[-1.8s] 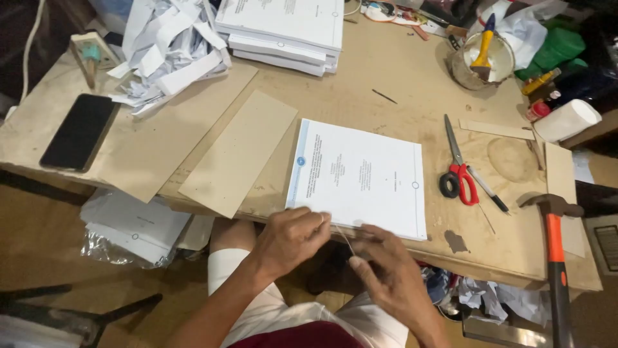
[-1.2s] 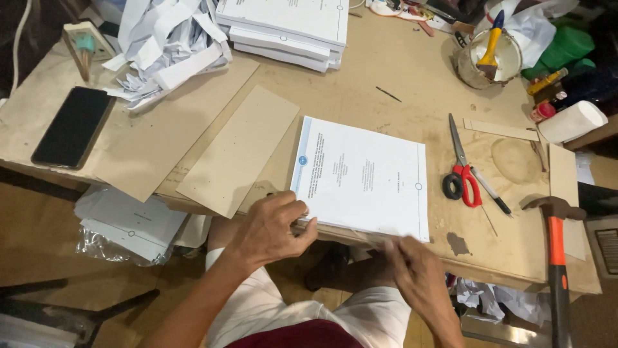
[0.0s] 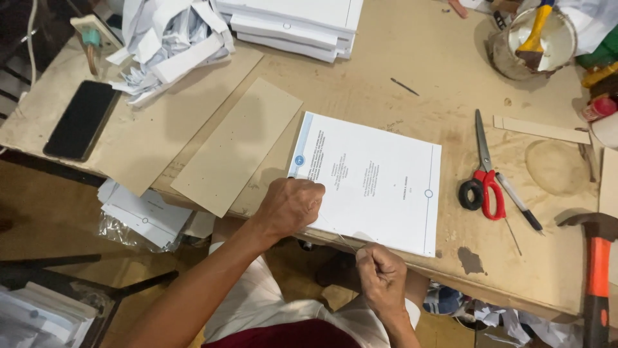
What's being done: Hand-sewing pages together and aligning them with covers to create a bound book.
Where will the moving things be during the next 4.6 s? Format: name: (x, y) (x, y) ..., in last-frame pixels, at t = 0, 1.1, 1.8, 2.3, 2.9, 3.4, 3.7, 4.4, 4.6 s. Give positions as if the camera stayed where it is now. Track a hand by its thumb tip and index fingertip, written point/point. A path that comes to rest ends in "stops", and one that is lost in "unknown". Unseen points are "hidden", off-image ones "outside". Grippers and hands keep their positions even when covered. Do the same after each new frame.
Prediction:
white binding thread: (343, 239) (335, 243) (336, 238) (319, 236) (320, 252) (320, 268) (324, 255) (351, 250) (337, 266)
left hand: (302, 196)/(302, 208) (330, 186)/(323, 203) (318, 232)/(297, 255) (306, 245)/(280, 270) (322, 233)/(318, 207) (316, 274)/(288, 285) (313, 233)/(302, 242) (303, 224)/(285, 223) (330, 200)/(305, 211)
right hand: (363, 253)/(371, 278) (332, 273)/(326, 294) (369, 206)/(357, 215) (371, 189)/(365, 204) (348, 192)/(343, 206) (336, 296)/(336, 315) (332, 286)/(332, 286) (380, 276)/(375, 286) (343, 308)/(344, 330)

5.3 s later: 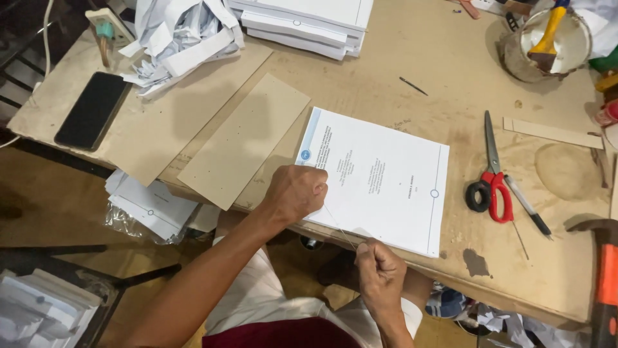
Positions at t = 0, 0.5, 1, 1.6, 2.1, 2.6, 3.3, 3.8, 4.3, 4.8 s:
white binding thread: (340, 228) (348, 245) (327, 251) (328, 246) (325, 251) (326, 248) (323, 247) hidden hidden hidden
red and black scissors: (493, 176) (493, 176) (493, 176) (490, 175) (532, 218) (367, 313) (341, 277) (375, 287) (491, 227) (470, 165)
left hand: (312, 181)/(306, 196) (322, 197)/(299, 210) (327, 264)/(334, 260) (319, 264)/(322, 262) (315, 270)/(319, 269) (314, 263)/(319, 266) (308, 266)/(310, 269) (310, 304)/(310, 309) (215, 257)/(209, 247) (239, 251)/(240, 226)
right hand: (362, 246)/(371, 274) (362, 268)/(351, 283) (308, 313)/(303, 308) (486, 199)/(490, 192) (502, 260)/(505, 242) outside (367, 307)/(342, 306) (389, 340)/(368, 324) (471, 248)/(474, 242) (489, 192)/(480, 192)

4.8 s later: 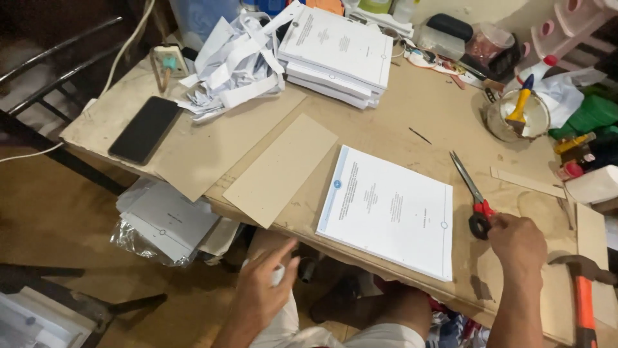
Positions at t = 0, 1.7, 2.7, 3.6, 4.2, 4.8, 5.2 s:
stack of printed pages with blue header: (388, 209) (397, 239) (422, 243) (413, 235) (411, 233) (407, 234) (392, 218)
shorter wide cardboard panel: (281, 169) (281, 169) (363, 217) (350, 219) stops
longer wide cardboard panel: (226, 143) (226, 143) (226, 143) (291, 182) (323, 206) (338, 209) (332, 207)
left hand: (295, 263)/(294, 240) (329, 228)/(311, 197) (369, 243)/(361, 224) (273, 201)/(275, 197) (312, 244)/(300, 212) (331, 262)/(332, 241) (327, 278)/(331, 256)
right hand: (498, 226)/(489, 226) (435, 320)/(422, 312) (435, 306)/(429, 289) (415, 295)/(410, 277) (399, 291)/(398, 272) (444, 298)/(442, 305) (418, 286)/(417, 291)

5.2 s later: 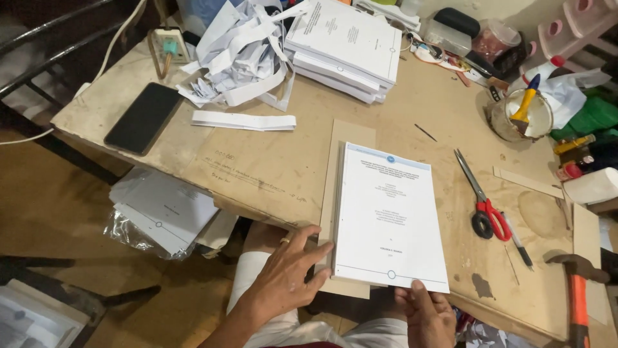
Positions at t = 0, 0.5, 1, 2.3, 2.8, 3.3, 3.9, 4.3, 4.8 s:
left hand: (327, 273)/(331, 251) (334, 279)/(330, 262) (332, 278)/(329, 269) (329, 278)/(324, 253) (329, 279)/(330, 262) (330, 280)/(333, 265) (330, 281)/(332, 267) stops
right hand: (416, 281)/(414, 285) (416, 278)/(416, 282) (416, 282)/(417, 278) (405, 281)/(407, 271) (411, 285)/(410, 283) (410, 285)/(410, 278) (413, 287)/(409, 281) stops

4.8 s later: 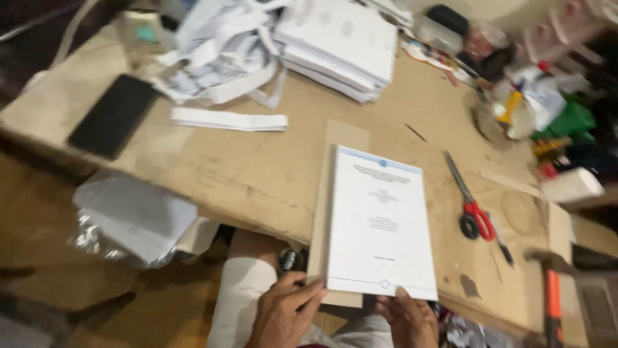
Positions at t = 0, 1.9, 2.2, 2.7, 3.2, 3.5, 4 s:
longer wide cardboard panel: (323, 208) (334, 214) stops
narrow cardboard strip: (512, 183) hidden (363, 250) (326, 277) (255, 212) (301, 179) (342, 180)
black and white pen: (501, 244) (501, 244) (501, 244) (501, 244) (498, 237) (491, 230) (544, 270)
left hand: (322, 293)/(322, 280) (233, 294)/(218, 275) (373, 314)/(368, 279) (370, 308)/(367, 263) (292, 239)/(286, 207) (323, 215)/(325, 188) (352, 208)/(349, 193)

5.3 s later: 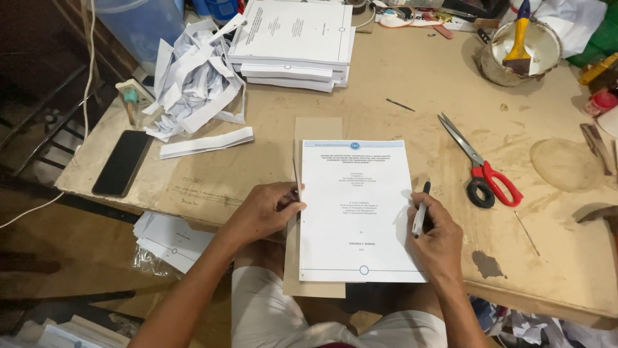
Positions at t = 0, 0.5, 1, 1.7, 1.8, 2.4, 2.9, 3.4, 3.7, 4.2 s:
black and white pen: (421, 208) (433, 196) (343, 207) (323, 193) (323, 193) (322, 192) (322, 193) (322, 201) (325, 202) (322, 195)
right hand: (413, 212)/(414, 195) (431, 211)/(420, 194) (360, 223)/(352, 206) (339, 199)/(329, 192) (339, 198)/(329, 191) (339, 198)/(326, 190) (337, 199)/(326, 192) (339, 207)/(326, 198) (341, 207)/(329, 200) (341, 201)/(327, 193)

